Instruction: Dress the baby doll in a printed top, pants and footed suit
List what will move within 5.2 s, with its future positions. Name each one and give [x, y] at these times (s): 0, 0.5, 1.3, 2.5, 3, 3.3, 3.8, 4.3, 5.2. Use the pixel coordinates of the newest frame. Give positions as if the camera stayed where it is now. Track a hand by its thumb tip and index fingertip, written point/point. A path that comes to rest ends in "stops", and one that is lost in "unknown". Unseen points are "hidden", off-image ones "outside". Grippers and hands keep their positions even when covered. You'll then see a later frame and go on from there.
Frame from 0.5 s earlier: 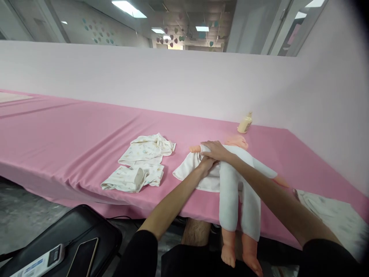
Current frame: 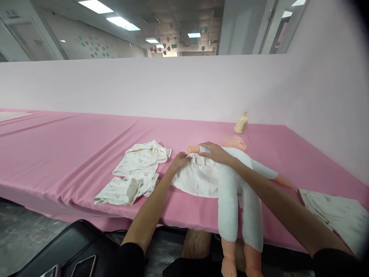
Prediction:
white printed long-sleeved baby top: [198, 174] [199, 172] [212, 157] [219, 156] [247, 177] [243, 178] [261, 174] [255, 178] [252, 177]
right hand: [199, 153]/[197, 147] [200, 158]/[199, 157] [226, 142]/[222, 145] [290, 173]/[290, 174] [259, 169]/[262, 167] [251, 164]/[249, 164] [298, 155]/[301, 159] [277, 181]/[278, 180] [296, 161]/[293, 163]

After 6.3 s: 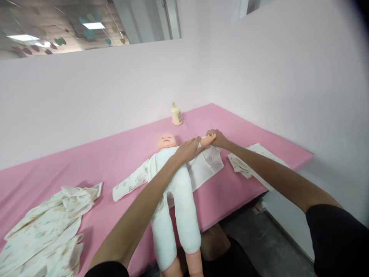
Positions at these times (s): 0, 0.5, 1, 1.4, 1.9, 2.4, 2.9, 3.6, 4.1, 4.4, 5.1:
white printed long-sleeved baby top: [198, 166] [199, 164] [198, 162] [189, 159] [165, 175] [167, 175] [170, 173] [177, 174] stops
left hand: [207, 147]/[201, 145] [205, 149]/[198, 145] [194, 156]/[194, 150] [186, 158]/[184, 156] [164, 198]/[160, 187] [145, 178]/[140, 175] [156, 155]/[155, 157] [163, 158]/[161, 154] [157, 152]/[158, 155] [151, 150]/[154, 151] [158, 152]/[160, 156]
right hand: [207, 142]/[208, 141] [210, 137]/[214, 137] [201, 142]/[204, 144] [195, 156]/[194, 147] [192, 174]/[204, 178] [172, 161]/[180, 153] unknown

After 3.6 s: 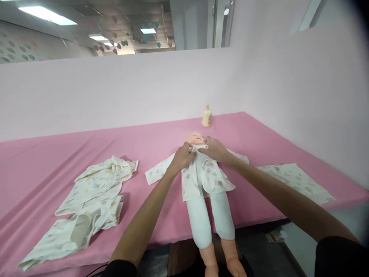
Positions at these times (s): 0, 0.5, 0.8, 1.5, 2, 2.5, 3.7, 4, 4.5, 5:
left hand: [195, 151]/[193, 148] [190, 145]/[190, 148] [186, 142]/[188, 143] [192, 144]/[193, 149] [193, 145]/[196, 148] [194, 145]/[199, 150] [195, 149]/[198, 149] [195, 146]/[196, 150] [193, 147]/[196, 151] [193, 149]/[195, 151]
right hand: [200, 148]/[203, 145] [210, 146]/[216, 147] [211, 146]/[216, 146] [214, 148]/[218, 151] [206, 145]/[211, 150] [198, 146]/[201, 151] [199, 152]/[192, 146] [201, 154]/[194, 145] [200, 155]/[194, 145] [199, 150]/[194, 149]

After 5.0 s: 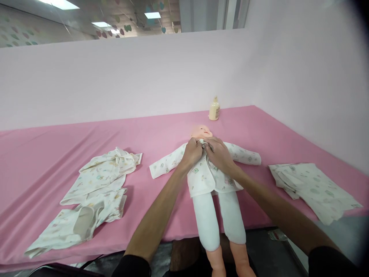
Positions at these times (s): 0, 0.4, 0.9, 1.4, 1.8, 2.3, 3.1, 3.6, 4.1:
white printed long-sleeved baby top: [205, 166] [205, 167] [206, 166] [206, 166] [206, 166] [206, 167] [210, 162] [199, 167] [198, 168]
left hand: [200, 144]/[202, 146] [202, 144]/[202, 147] [202, 144]/[204, 147] [199, 145]/[202, 147] [198, 148]/[200, 149] [202, 149]/[201, 146] [200, 155]/[201, 153] [189, 151]/[190, 146] [192, 150]/[196, 146]
right hand: [207, 145]/[201, 144] [207, 151]/[201, 147] [209, 146]/[203, 144] [205, 148]/[202, 149] [205, 150]/[202, 149] [207, 152]/[206, 147] [218, 146]/[215, 142] [223, 153]/[219, 154] [222, 151]/[217, 151]

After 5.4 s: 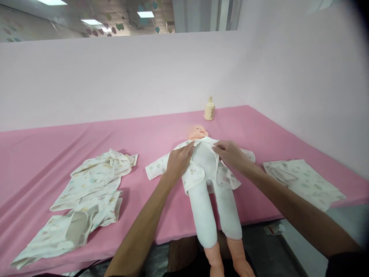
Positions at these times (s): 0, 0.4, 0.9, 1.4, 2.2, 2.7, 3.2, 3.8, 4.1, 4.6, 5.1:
white printed long-sleeved baby top: [195, 167] [200, 167] [203, 166] [203, 166] [201, 167] [202, 167] [202, 167] [202, 162] stops
left hand: [192, 149]/[194, 143] [198, 150]/[200, 145] [200, 151]/[203, 149] [199, 147]/[203, 149] [198, 147]/[200, 152] [198, 145]/[199, 152] [199, 145]/[201, 150] [200, 163]/[199, 155] [206, 163]/[201, 160] [198, 156]/[200, 160] [200, 154]/[202, 153]

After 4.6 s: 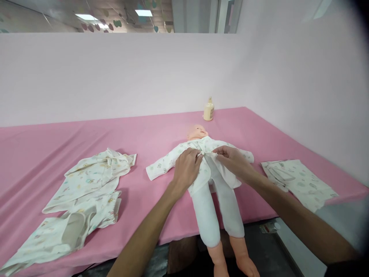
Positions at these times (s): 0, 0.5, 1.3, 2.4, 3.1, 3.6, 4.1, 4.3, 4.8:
left hand: [200, 155]/[201, 159] [201, 153]/[203, 152] [207, 158]/[209, 152] [207, 159]/[207, 161] [206, 157]/[206, 162] [204, 157]/[208, 163] [206, 155]/[207, 162] [206, 156]/[208, 163] [205, 155]/[209, 159]
right hand: [217, 157]/[213, 155] [220, 165]/[222, 170] [219, 156]/[215, 159] [215, 156]/[213, 165] [214, 158]/[207, 157] [212, 160]/[207, 163] [213, 164]/[202, 150] [213, 164]/[203, 149] [216, 165]/[206, 149]

